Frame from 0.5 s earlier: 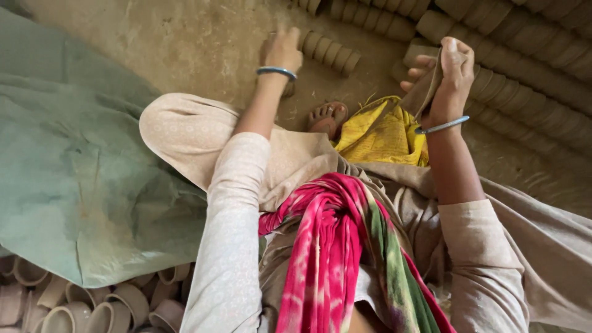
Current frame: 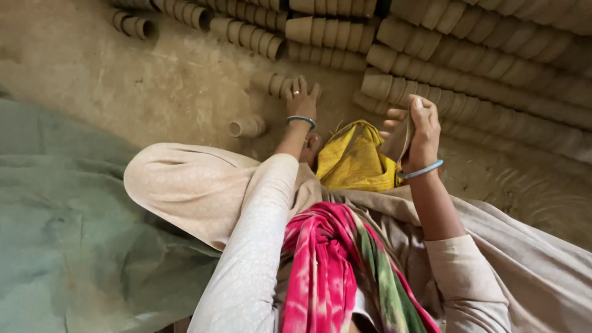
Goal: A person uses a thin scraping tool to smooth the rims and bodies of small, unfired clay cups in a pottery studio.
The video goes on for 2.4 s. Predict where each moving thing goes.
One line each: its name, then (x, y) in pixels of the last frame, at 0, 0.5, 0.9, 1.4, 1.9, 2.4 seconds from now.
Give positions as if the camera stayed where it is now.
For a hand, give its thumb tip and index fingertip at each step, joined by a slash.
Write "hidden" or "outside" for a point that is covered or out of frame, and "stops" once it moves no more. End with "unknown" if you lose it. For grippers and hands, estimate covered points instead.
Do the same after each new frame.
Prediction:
thin flat scraping tool: (400, 139) (395, 139) (400, 135) (388, 130) (375, 125) (383, 111)
small unfired clay cup: (321, 112) (323, 115) (344, 97) (348, 142) (357, 149) (361, 149)
left hand: (312, 98)/(316, 81) (325, 127)/(325, 103) (341, 106)/(336, 92) (364, 124)/(370, 125) (362, 124)/(365, 126) (358, 127)/(360, 134)
right hand: (419, 101)/(413, 98) (415, 101)/(408, 97) (421, 98)/(415, 95) (334, 154)/(342, 117) (373, 111)/(373, 91) (378, 99)/(381, 92)

